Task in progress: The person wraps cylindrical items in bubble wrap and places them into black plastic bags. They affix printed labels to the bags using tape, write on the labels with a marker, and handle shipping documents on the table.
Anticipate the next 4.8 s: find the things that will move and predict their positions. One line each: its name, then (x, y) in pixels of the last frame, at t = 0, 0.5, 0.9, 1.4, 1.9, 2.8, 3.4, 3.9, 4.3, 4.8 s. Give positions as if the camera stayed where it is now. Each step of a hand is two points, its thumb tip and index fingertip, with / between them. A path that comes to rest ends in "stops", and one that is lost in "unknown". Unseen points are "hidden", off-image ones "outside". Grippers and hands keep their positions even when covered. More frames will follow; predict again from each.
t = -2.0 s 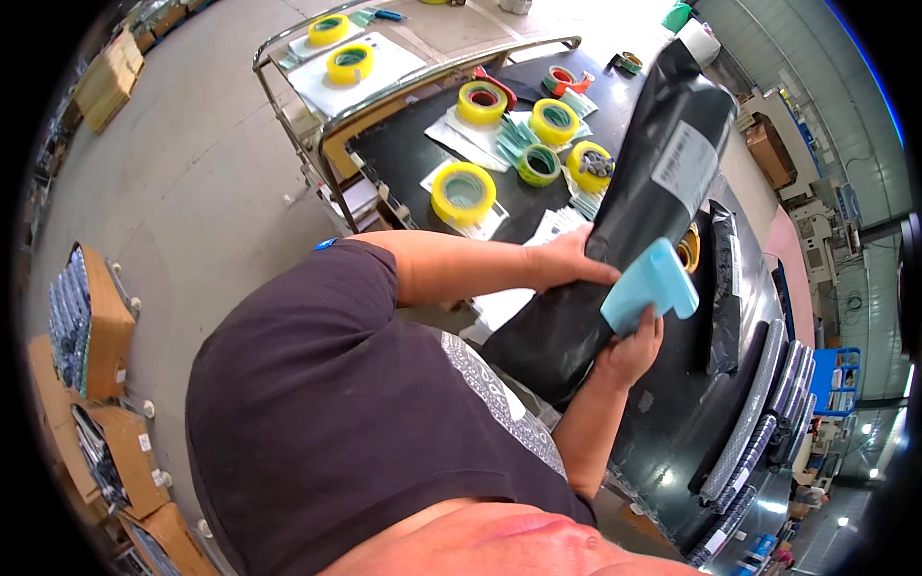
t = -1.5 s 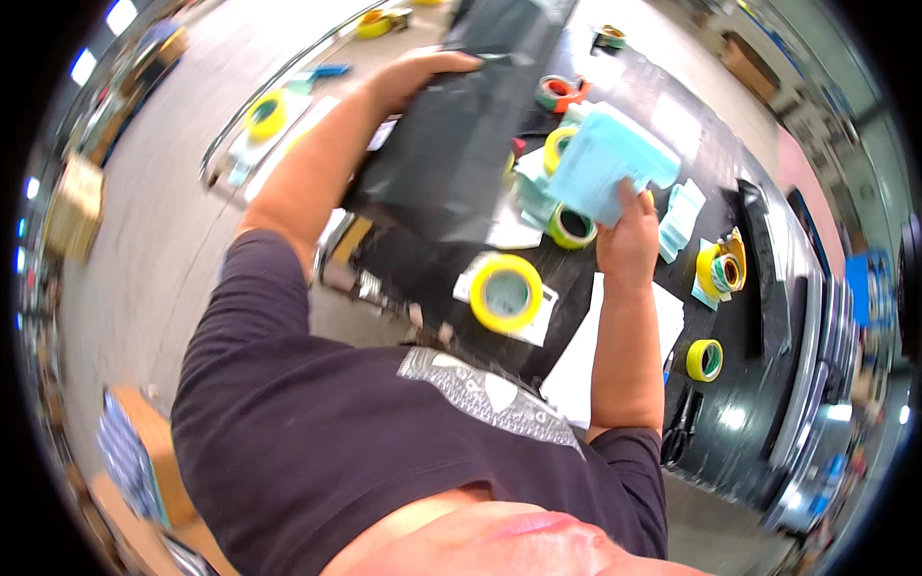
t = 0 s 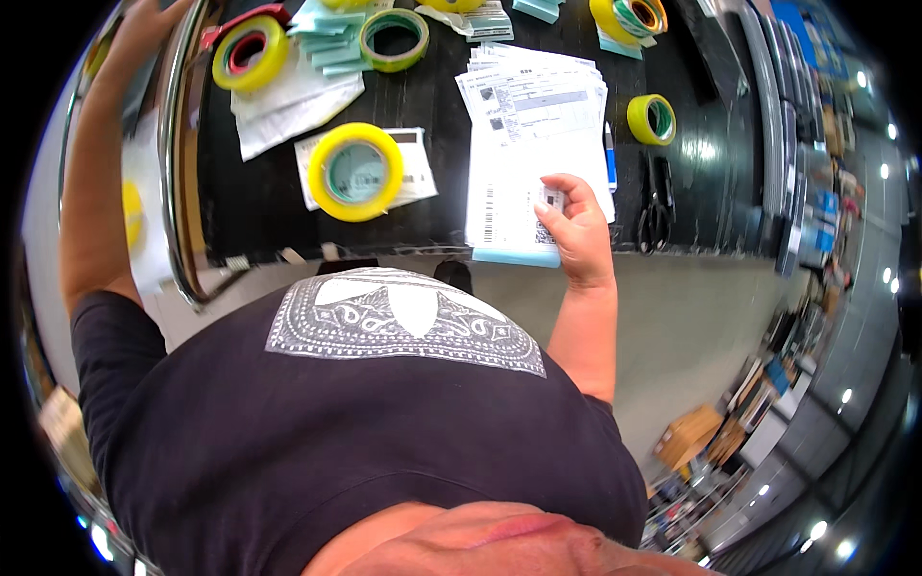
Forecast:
blue-backed shipping label sheets: (516, 216) (567, 207) (557, 191) (549, 198) stops
long grey patterned roll: (771, 108) (771, 108) (771, 108) (771, 108) (771, 108) (771, 108) (771, 108) (768, 119) (764, 162) (747, 182)
right hand: (536, 205)/(541, 179) (562, 187)/(559, 169) (565, 191)/(572, 164) (547, 207)/(557, 173) (545, 211)/(554, 177) (560, 214)/(576, 179) (749, 211)/(764, 202) (754, 196)/(769, 189) (729, 227)/(744, 224) (696, 265)/(717, 259)

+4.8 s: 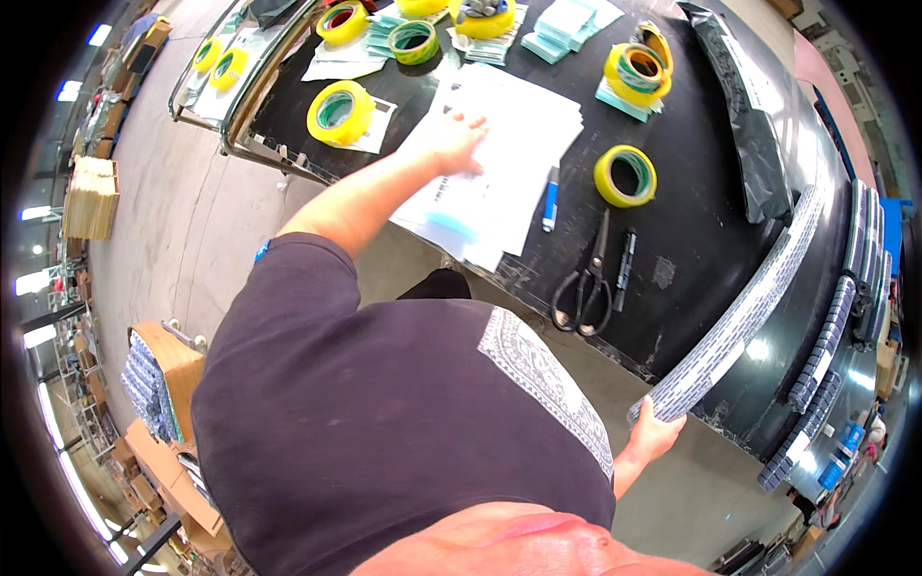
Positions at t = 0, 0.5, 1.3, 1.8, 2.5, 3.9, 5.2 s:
long grey patterned roll: (749, 310) (752, 303) (754, 303) (753, 287) (755, 296) stops
thin yellow tape roll: (625, 176) (625, 176) (625, 176) (625, 176) (633, 168) (478, 150) (457, 136)
left hand: (473, 171)/(482, 129) (486, 178)/(493, 136) (485, 176)/(491, 137) (478, 162)/(484, 139) (471, 200)/(481, 173) (353, 157)/(352, 129) (340, 113)/(350, 88)
right hand: (648, 400)/(681, 409) (659, 387)/(701, 404) (659, 381)/(699, 402) (676, 323)/(713, 324) (606, 189)/(620, 178) (440, 171)/(442, 146) (395, 129)/(399, 116)

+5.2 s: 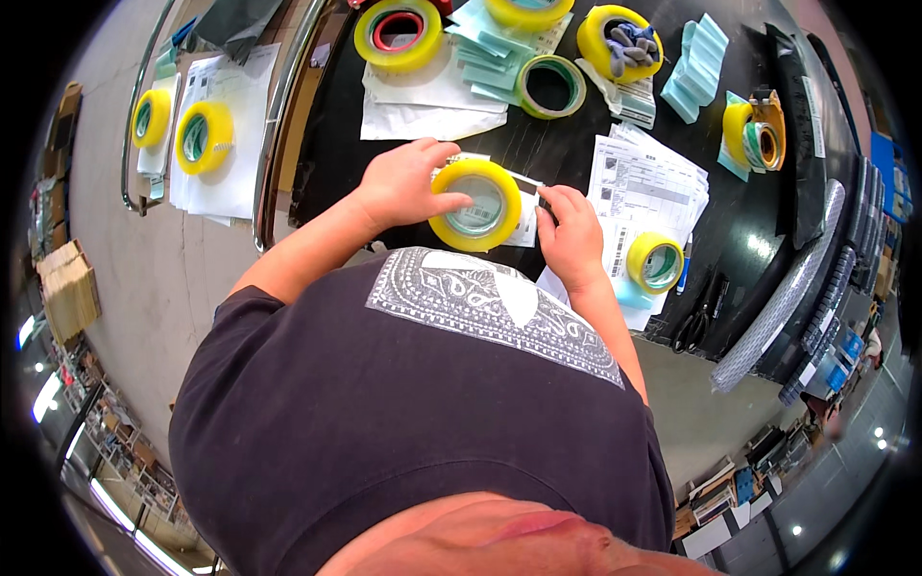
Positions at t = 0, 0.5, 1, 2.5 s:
fan-folded strip of barcode labels: (631, 101) (631, 101) (628, 93) (593, 232)
left hand: (460, 194)/(454, 149) (564, 96)/(570, 56) (632, 57)/(638, 23) (591, 176)/(621, 195)
right hand: (540, 212)/(542, 193) (648, 123)/(658, 113) (633, 99)/(631, 94) (594, 276)/(623, 238)

